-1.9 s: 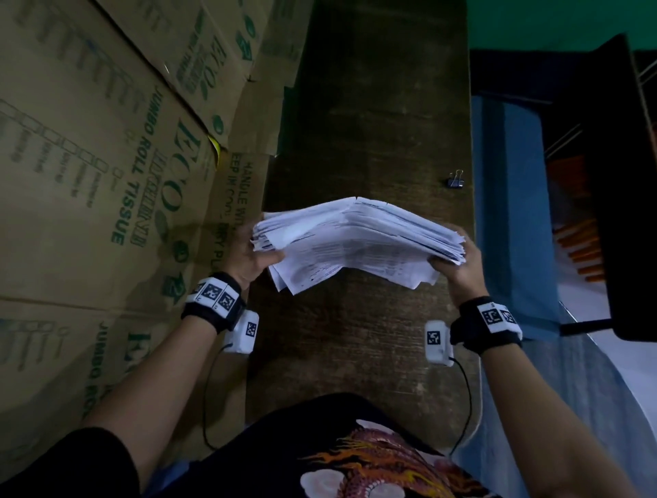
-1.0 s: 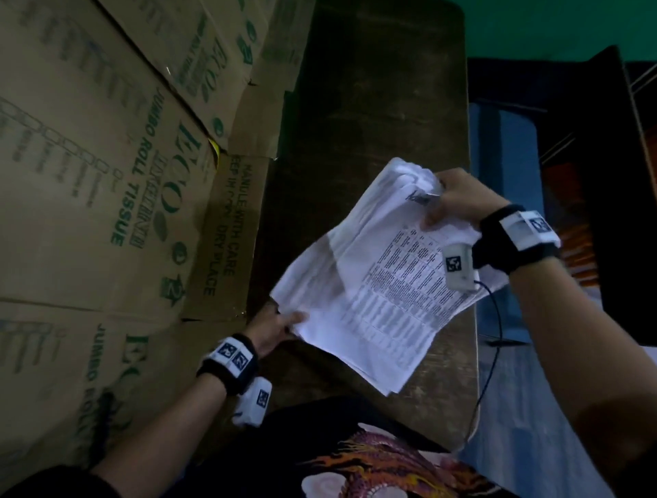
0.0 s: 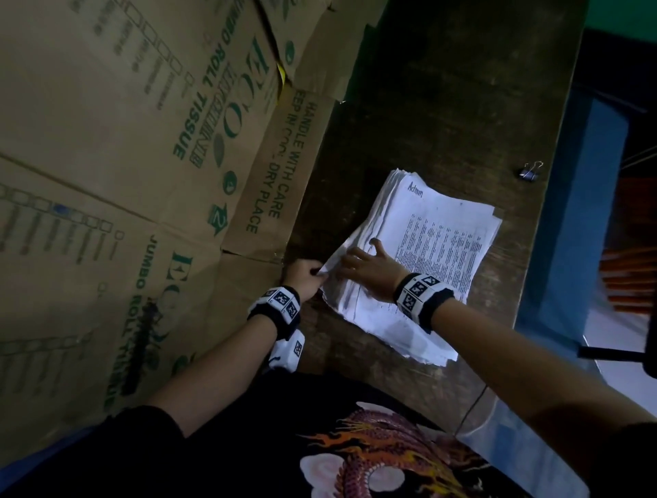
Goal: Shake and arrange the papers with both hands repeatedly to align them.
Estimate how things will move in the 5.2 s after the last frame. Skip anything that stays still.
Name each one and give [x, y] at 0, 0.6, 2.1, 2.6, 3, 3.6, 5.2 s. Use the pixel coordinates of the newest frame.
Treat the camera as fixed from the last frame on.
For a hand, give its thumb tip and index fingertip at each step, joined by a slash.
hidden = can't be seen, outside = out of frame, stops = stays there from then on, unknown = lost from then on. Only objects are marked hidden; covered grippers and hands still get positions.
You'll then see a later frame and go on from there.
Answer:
stack of white printed papers: [413, 267] [416, 268] [409, 267] [408, 271] [471, 203] [478, 199] [457, 181]
left hand: [329, 274]/[329, 276] [336, 280]/[324, 269] [387, 250]/[360, 225] [373, 260]/[372, 241] [403, 205]/[410, 193] [423, 200]/[413, 160] [414, 168]/[413, 142]
right hand: [368, 277]/[337, 266] [395, 291]/[385, 290] [443, 279]/[464, 288] [433, 295]/[435, 281] [504, 255]/[526, 241] [510, 233]/[535, 207] [452, 243]/[460, 234]

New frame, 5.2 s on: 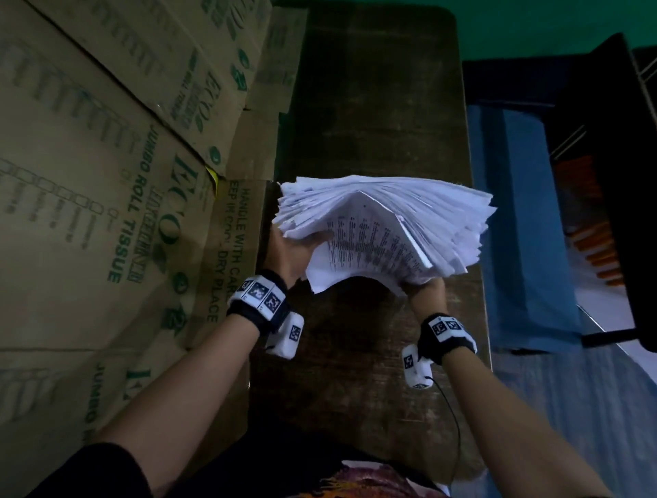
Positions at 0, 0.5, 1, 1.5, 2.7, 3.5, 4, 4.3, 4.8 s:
stack of white printed papers: [378, 228] [385, 228] [384, 236] [386, 249] [371, 248] [354, 289] [364, 256] [364, 261] [363, 255]
left hand: [328, 233]/[318, 212] [331, 235]/[318, 212] [335, 273]/[319, 243] [322, 295]/[310, 280] [312, 230]/[297, 216] [291, 266]/[284, 238] [299, 273]/[279, 259] [289, 283]/[286, 263] [289, 257]/[278, 246]
right hand: [402, 280]/[406, 269] [402, 272]/[414, 251] [424, 235]/[446, 202] [421, 254]/[434, 224] [413, 257]/[423, 246] [431, 293]/[438, 274] [424, 287]/[431, 267] [436, 294]/[436, 265] [426, 246]/[434, 232]

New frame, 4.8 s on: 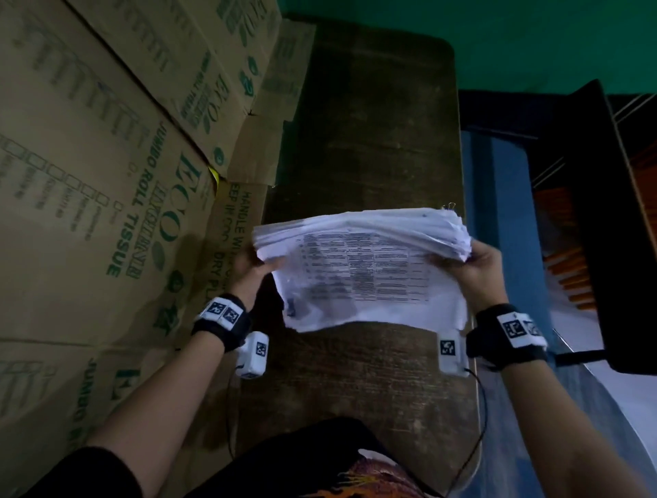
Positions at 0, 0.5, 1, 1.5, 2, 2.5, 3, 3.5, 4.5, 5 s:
stack of white printed papers: [364, 265] [385, 265] [388, 221] [384, 238] [382, 240] [350, 325] [350, 326] [354, 326] [354, 324] [354, 321]
left hand: [290, 262]/[279, 250] [373, 225]/[376, 213] [333, 222]/[329, 203] [332, 222]/[326, 212] [326, 228]/[322, 210] [320, 321]/[296, 287] [301, 289]/[296, 287] [302, 294]/[305, 297] [299, 282]/[304, 282] [299, 284]/[298, 289]
right hand: [427, 260]/[435, 247] [404, 234]/[399, 215] [438, 235]/[465, 200] [438, 247]/[446, 219] [427, 234]/[444, 213] [380, 294]/[403, 275] [332, 288]/[315, 260] [333, 296]/[306, 274] [340, 255]/[328, 276] [320, 287]/[298, 273]

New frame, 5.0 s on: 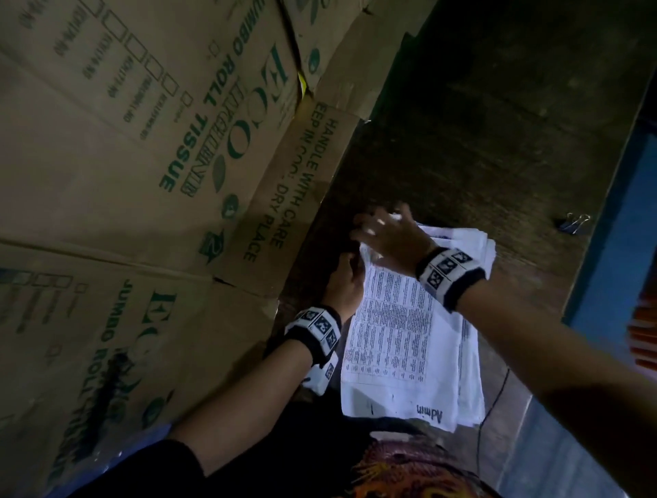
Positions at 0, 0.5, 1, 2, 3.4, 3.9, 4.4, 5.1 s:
stack of white printed papers: [413, 320] [414, 320] [410, 317] [422, 308] [460, 270] [428, 330] [417, 328] [417, 328]
left hand: [364, 257]/[359, 259] [384, 270]/[364, 260] [382, 262]/[358, 249] [437, 257]/[427, 223] [379, 248]/[369, 215] [365, 277]/[343, 246] [331, 257]/[334, 248] [338, 281]/[334, 263]
right hand: [385, 266]/[365, 241] [459, 282]/[487, 287] [451, 283]/[497, 282] [473, 302]/[486, 288] [536, 317]/[551, 295] [493, 285]/[506, 280] [375, 297]/[373, 264] [371, 303]/[354, 282]

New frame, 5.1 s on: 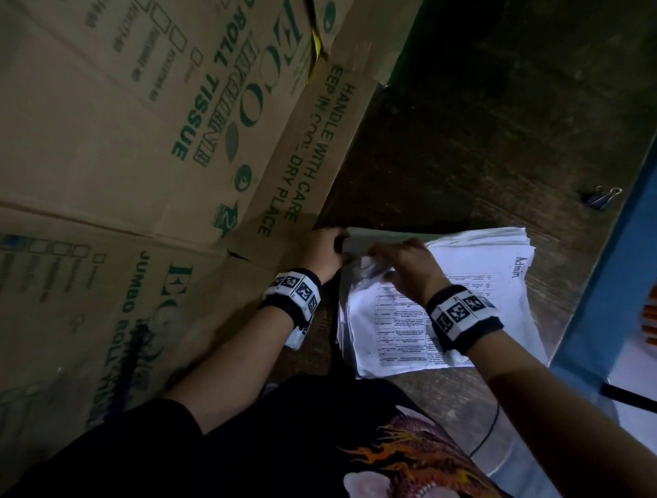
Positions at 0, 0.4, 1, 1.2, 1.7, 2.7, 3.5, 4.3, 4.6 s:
stack of white printed papers: [435, 303] [436, 292] [437, 295] [443, 301] [439, 295] [438, 296] [446, 306] [580, 267] [554, 291]
left hand: [355, 255]/[350, 237] [346, 253]/[350, 246] [352, 263]/[346, 242] [355, 263]/[349, 243] [341, 258]/[347, 250] [349, 257]/[349, 247] [440, 270]/[436, 233] [473, 237]/[477, 223] [457, 248]/[472, 214]
right hand: [388, 277]/[371, 256] [380, 263]/[358, 248] [398, 264]/[377, 251] [401, 268]/[378, 257] [379, 273]/[367, 252] [375, 266]/[367, 228] [470, 340]/[462, 347] [607, 332]/[651, 326] [654, 342]/outside

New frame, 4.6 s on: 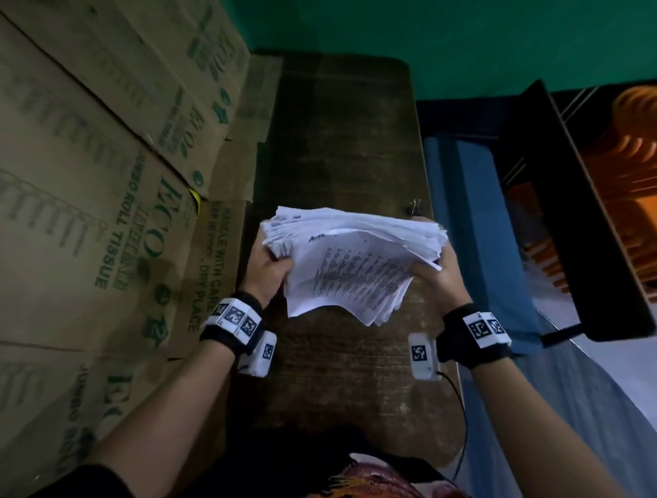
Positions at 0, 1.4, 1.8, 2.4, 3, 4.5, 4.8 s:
stack of white printed papers: [354, 259] [345, 250] [348, 268] [341, 268] [347, 270] [342, 261] [336, 284]
left hand: [294, 261]/[297, 241] [301, 242]/[291, 221] [314, 252]/[316, 232] [283, 266]/[270, 257] [286, 277]/[271, 254] [287, 248]/[285, 227] [324, 250]/[330, 218]
right hand: [404, 257]/[406, 230] [382, 258]/[386, 244] [370, 246]/[367, 235] [393, 286]/[398, 272] [420, 289]/[420, 259] [413, 293]/[418, 266] [361, 285]/[366, 269]

